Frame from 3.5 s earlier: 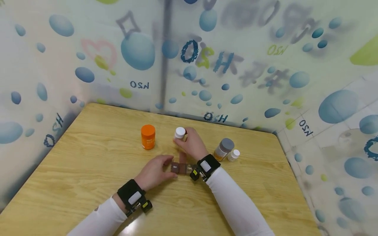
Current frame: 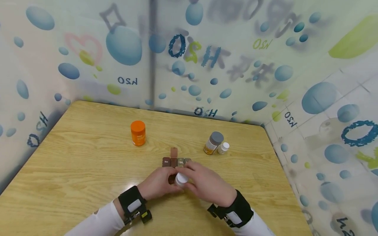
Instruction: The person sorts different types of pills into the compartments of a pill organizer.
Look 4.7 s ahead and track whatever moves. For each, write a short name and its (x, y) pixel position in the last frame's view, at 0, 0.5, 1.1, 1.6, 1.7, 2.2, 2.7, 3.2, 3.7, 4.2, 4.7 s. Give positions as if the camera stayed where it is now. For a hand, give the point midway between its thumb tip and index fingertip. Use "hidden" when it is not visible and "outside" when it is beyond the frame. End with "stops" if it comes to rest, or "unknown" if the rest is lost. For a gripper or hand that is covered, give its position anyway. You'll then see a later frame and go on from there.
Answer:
white pill bottle with orange label: (180, 182) (180, 183) (180, 182) (180, 182) (181, 182) (181, 181) (181, 181) (181, 182) (187, 172) (185, 161) (183, 161)
white bottle cap: (182, 178) (182, 178) (183, 177) (188, 172) (194, 168) (209, 169) stops
left hand: (188, 183) (188, 184) (188, 183) (188, 184) (188, 184) (188, 183) (188, 183) (176, 161) (172, 162) stops
right hand: (183, 178) (184, 178) (183, 176) (190, 173) (196, 169) (212, 165) (205, 170) (185, 183) (189, 172) (192, 161) (190, 159)

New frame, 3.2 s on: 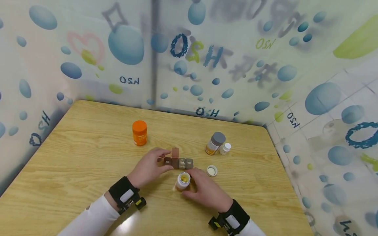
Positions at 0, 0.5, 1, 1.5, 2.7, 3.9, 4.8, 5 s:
white pill bottle with orange label: (182, 182) (189, 173) (187, 161) (184, 161) (184, 161) (185, 162) (190, 168) (186, 176)
right hand: (187, 184) (190, 173) (194, 161) (192, 160) (189, 160) (190, 161) (193, 169) (189, 177)

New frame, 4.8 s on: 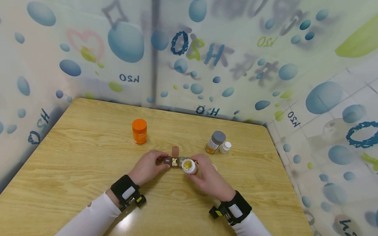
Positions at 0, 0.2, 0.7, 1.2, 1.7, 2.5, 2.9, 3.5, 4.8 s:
white pill bottle with orange label: (190, 167) (186, 175) (180, 183) stops
white bottle cap: (215, 168) (215, 168) (215, 168) (212, 170) (212, 170) (189, 176) (182, 180) stops
left hand: (174, 161) (173, 161) (174, 161) (176, 157) (187, 185) stops
right hand: (193, 168) (189, 176) (183, 185) (212, 165) (216, 171) (191, 177) (185, 180) stops

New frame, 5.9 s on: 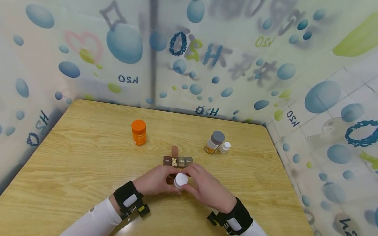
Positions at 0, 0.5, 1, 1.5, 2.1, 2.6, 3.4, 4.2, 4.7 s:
white pill bottle with orange label: (180, 184) (179, 184) (179, 184) (184, 177) (197, 143) stops
white bottle cap: (181, 179) (181, 180) (181, 180) (187, 172) (199, 139) stops
left hand: (187, 185) (187, 185) (187, 185) (188, 181) (185, 171) (184, 169) (173, 161) stops
right hand: (185, 181) (184, 179) (184, 180) (191, 170) (204, 138) (205, 139) (185, 153) (178, 162) (178, 162)

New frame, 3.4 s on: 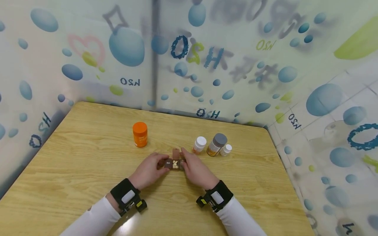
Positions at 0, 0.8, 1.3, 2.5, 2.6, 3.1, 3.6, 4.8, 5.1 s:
brown pill organizer: (178, 164) (177, 164) (176, 164) (169, 164) (169, 165) (172, 165) (171, 165) (179, 166) (179, 166)
left hand: (174, 163) (173, 163) (173, 163) (172, 166) (172, 166) (171, 167) (171, 168) (143, 131) (149, 138)
right hand: (186, 155) (179, 164) (179, 164) (172, 165) (172, 165) (176, 160) (177, 159) (184, 166) (182, 167)

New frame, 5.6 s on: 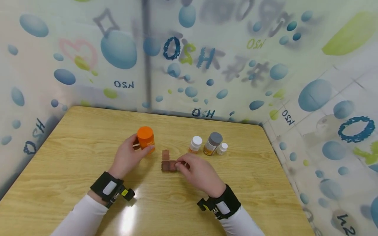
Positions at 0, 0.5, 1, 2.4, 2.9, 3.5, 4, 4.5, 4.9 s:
orange pill bottle: (146, 139) (180, 169) (182, 182) stops
left hand: (154, 143) (185, 172) (188, 185) stops
right hand: (181, 165) (191, 157) (183, 181) (184, 182) (183, 182) (184, 182) (183, 183) (180, 180) (182, 183)

